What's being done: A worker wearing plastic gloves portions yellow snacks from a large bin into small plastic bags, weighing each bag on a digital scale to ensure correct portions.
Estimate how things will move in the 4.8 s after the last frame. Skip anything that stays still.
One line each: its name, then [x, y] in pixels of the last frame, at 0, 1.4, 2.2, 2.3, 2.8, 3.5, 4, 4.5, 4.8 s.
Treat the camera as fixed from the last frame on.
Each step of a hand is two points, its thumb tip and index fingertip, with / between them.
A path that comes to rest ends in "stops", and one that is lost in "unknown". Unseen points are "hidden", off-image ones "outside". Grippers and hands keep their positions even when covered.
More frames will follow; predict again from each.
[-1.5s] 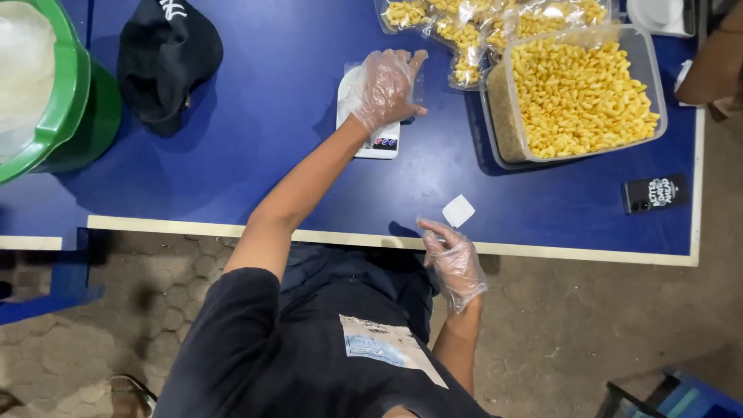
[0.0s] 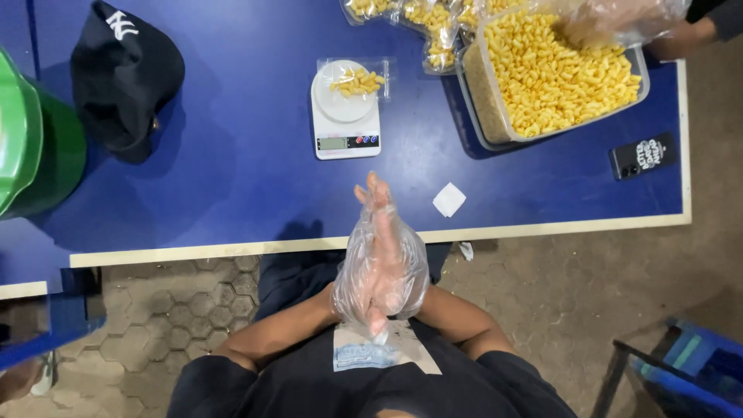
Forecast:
small clear bag of yellow snacks: [358, 81] [358, 81] [365, 83] [357, 100] [376, 199] [382, 200] [377, 223] [371, 235] [373, 238]
pinch of yellow snacks: hidden hidden hidden hidden hidden [514, 95] [411, 200] [394, 221] hidden
left hand: [336, 223]/[358, 192] [392, 128]/[382, 61] [384, 85]/[375, 51] [390, 101]/[369, 76] [406, 201]/[390, 182] [411, 202]/[397, 172] [416, 221]/[403, 187] [413, 234]/[397, 203] [414, 240]/[399, 202]
right hand: [327, 229]/[348, 213] [346, 282]/[348, 279] [391, 244]/[396, 246] [433, 211]/[436, 214] [513, 106]/[507, 102] [503, 97]/[511, 95] [420, 208]/[420, 195] [399, 219]/[396, 212] [384, 228]/[383, 216]

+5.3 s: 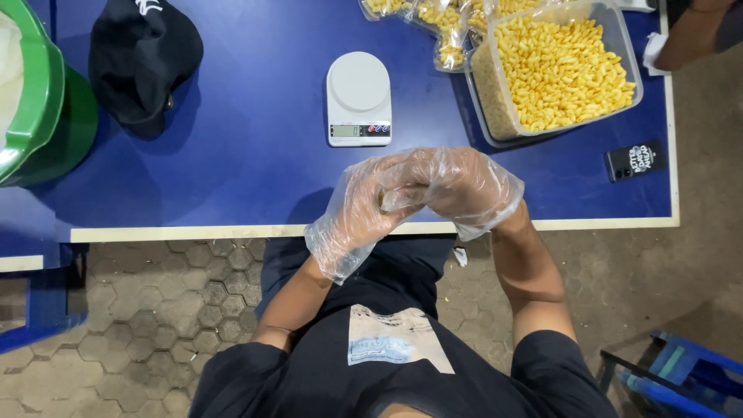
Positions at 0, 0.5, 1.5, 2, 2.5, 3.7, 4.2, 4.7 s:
small clear bag of yellow snacks: [384, 197] [389, 189] [371, 176] [381, 183] [396, 197] [394, 194] [387, 193] [377, 185]
left hand: [433, 193]/[421, 161] [423, 193]/[426, 158] [409, 183]/[395, 128] [418, 197]/[409, 139] [430, 209]/[431, 160] [429, 201]/[428, 157] [423, 202]/[416, 153] [410, 190]/[404, 144]
right hand: [388, 191]/[394, 173] [380, 206]/[394, 181] [461, 159]/[454, 171] [522, 109]/[531, 111] [518, 96]/[519, 113] [530, 79]/[540, 78] [438, 138]/[437, 134] [400, 149]/[398, 137]

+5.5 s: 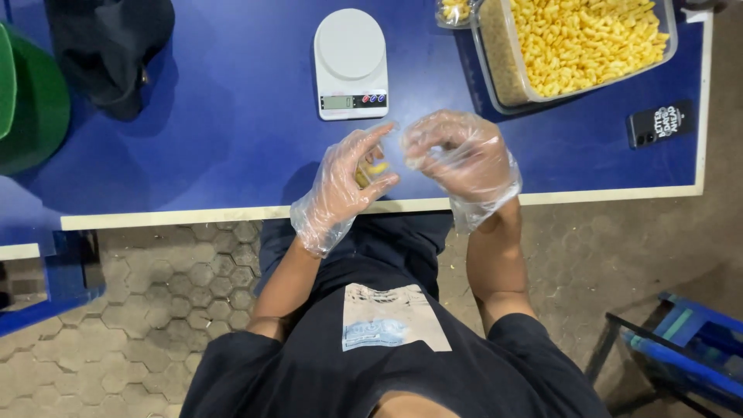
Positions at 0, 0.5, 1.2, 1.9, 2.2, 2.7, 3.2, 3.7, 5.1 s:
small clear bag of yellow snacks: [370, 171] [360, 46] [357, 38] [357, 38] [357, 38] [357, 38] [361, 48] [349, 221] [404, 247]
left hand: [400, 175]/[394, 127] [395, 75]/[385, 7] [348, 132]/[291, 56] [347, 110]/[290, 52] [346, 78]/[296, 30] [332, 83]/[289, 27] [334, 90]/[314, 39] [371, 223]/[363, 191] [415, 269]/[407, 239]
right hand: [407, 160]/[413, 154] [434, 179]/[437, 173] [408, 158]/[410, 157] [409, 74]/[435, 38] [409, 41]/[425, 20] [418, 50]/[423, 23] [388, 51]/[390, 54] [361, 192]/[362, 170] [422, 239]/[430, 244]

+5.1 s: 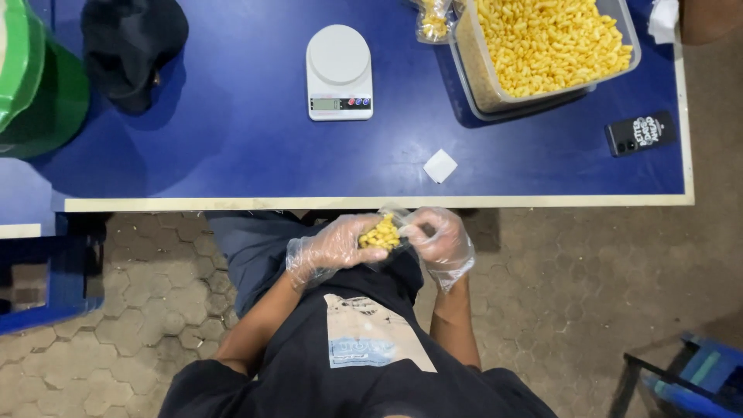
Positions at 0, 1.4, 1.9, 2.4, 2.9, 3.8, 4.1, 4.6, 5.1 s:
small clear bag of yellow snacks: [381, 233] [341, 177] [335, 170] [337, 185] [340, 218] [365, 203] [368, 207] [351, 188] [343, 200]
left hand: [391, 255]/[386, 229] [354, 190]/[341, 187] [356, 173]/[338, 160] [352, 185]/[339, 179] [354, 193]/[357, 178] [358, 188]/[352, 185] [362, 184]/[351, 181] [354, 183]/[348, 168] [357, 180]/[357, 170]
right hand: [398, 224]/[406, 230] [334, 187]/[345, 177] [331, 188]/[342, 184] [346, 193]/[356, 193] [344, 205]/[350, 211] [367, 188]/[386, 199] [352, 188]/[373, 195] [353, 174]/[359, 183] [351, 183]/[362, 187]

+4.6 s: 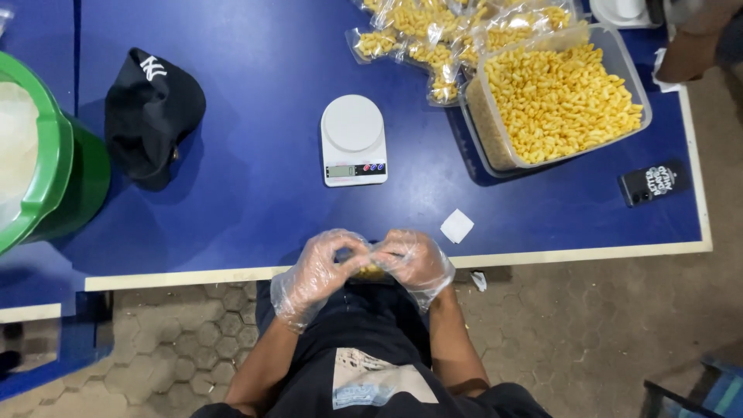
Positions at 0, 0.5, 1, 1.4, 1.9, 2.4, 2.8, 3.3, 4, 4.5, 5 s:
small clear bag of yellow snacks: [370, 269] [363, 280] [401, 143] [431, 53] hidden hidden hidden hidden hidden hidden hidden
small empty clear plastic bag: hidden hidden hidden hidden hidden hidden outside [292, 201] [407, 246] [407, 269] [406, 278]
left hand: [374, 264]/[367, 249] [376, 259]/[375, 248] [307, 238]/[286, 206] [278, 240]/[250, 208] [71, 158]/[7, 134] [42, 145]/[11, 134] outside [308, 228]/[306, 228] [421, 266]/[424, 216] [426, 292]/[430, 252] [432, 304]/[441, 268]
right hand: [372, 254]/[378, 262] [370, 262]/[381, 264] [440, 133]/[440, 143] [452, 70]/[443, 60] [416, 121]/[422, 120] [415, 121]/[421, 123] [417, 122]/[425, 121] [406, 205]/[391, 195] [408, 250]/[418, 263] [411, 266]/[409, 256] [413, 270]/[411, 259]

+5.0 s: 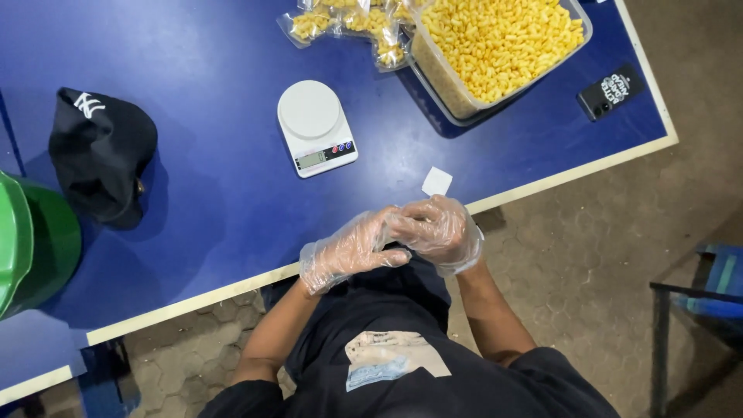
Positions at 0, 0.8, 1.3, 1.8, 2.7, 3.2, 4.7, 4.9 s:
small empty clear plastic bag: [392, 238] [383, 260] [391, 239] [384, 233] [385, 209] [392, 205] [390, 191] [386, 194]
handful of yellow snacks: hidden hidden hidden hidden hidden hidden [508, 57] [463, 130]
left hand: [421, 253]/[423, 218] [417, 254]/[433, 220] [416, 265]/[411, 227] [402, 254]/[401, 217] [412, 212]/[400, 194] [420, 204]/[408, 189] [415, 191]/[407, 177] [412, 194]/[403, 181]
right hand: [397, 228]/[394, 220] [396, 230]/[399, 219] [385, 230]/[394, 221] [391, 229]/[394, 218] [467, 107]/[464, 105] [453, 40]/[469, 26] [502, 54]/[496, 48] [470, 114]/[463, 112]

